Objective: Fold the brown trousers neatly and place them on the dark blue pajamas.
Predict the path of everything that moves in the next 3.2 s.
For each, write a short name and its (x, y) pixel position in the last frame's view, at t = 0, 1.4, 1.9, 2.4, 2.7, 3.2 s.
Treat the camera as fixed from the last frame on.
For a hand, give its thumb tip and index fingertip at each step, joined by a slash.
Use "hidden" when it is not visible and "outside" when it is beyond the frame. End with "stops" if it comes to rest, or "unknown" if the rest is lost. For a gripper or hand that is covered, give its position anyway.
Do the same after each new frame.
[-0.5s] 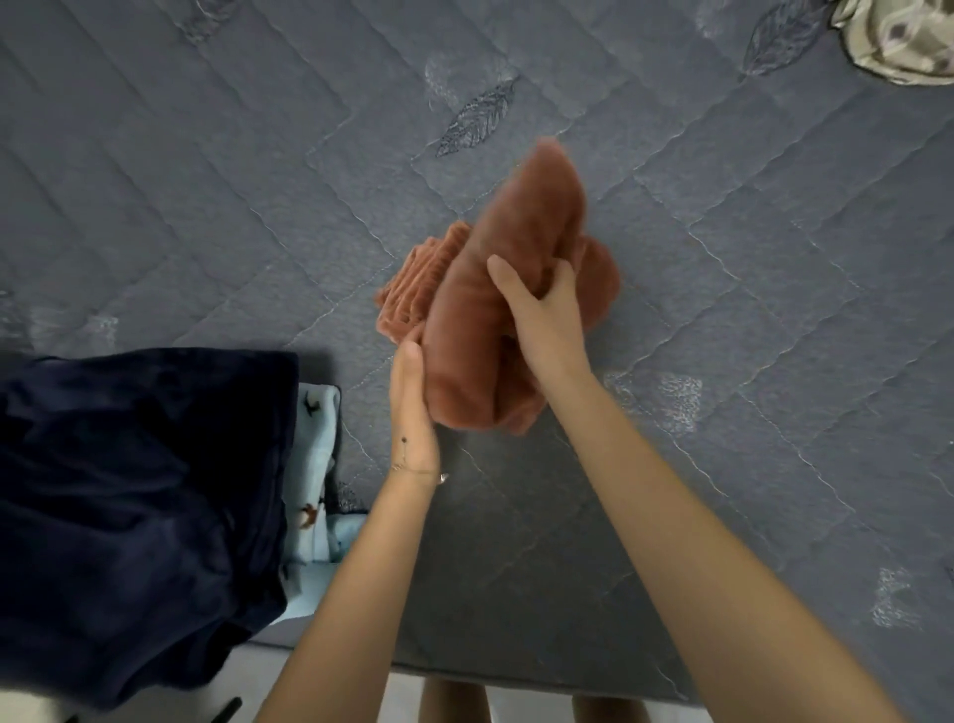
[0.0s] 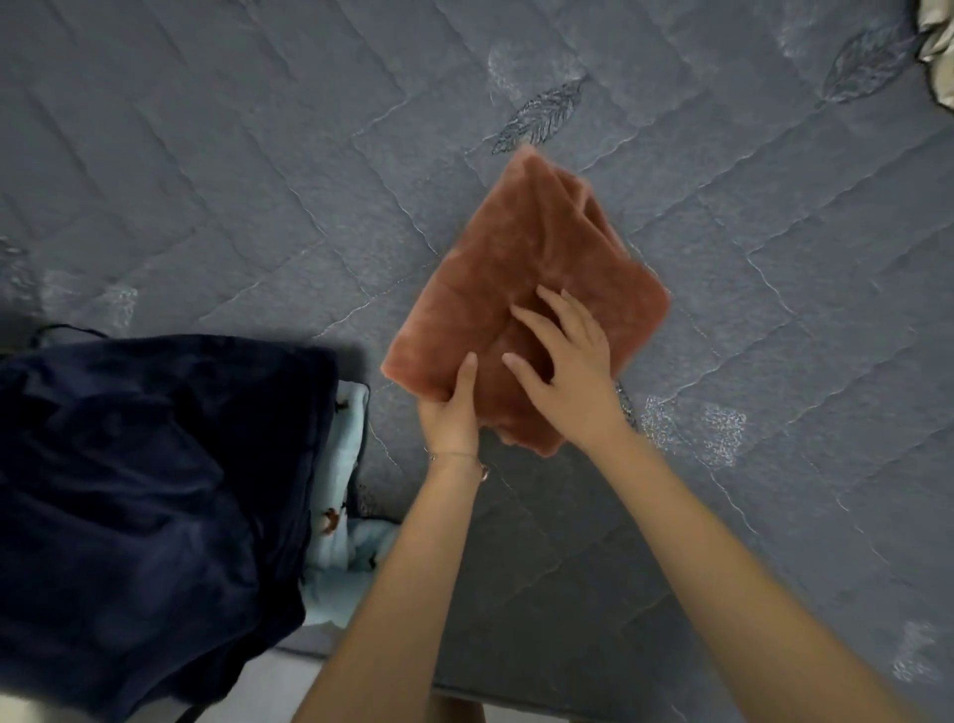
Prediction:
brown plush trousers: (525, 298) (575, 421) (285, 441) outside outside outside
left hand: (474, 358)/(461, 355) (490, 403)/(506, 400) (12, 459)/(220, 407) outside outside outside
right hand: (505, 354)/(516, 303) (650, 397)/(621, 393) (374, 414)/(396, 411) outside outside/(56, 495) outside/(23, 534)

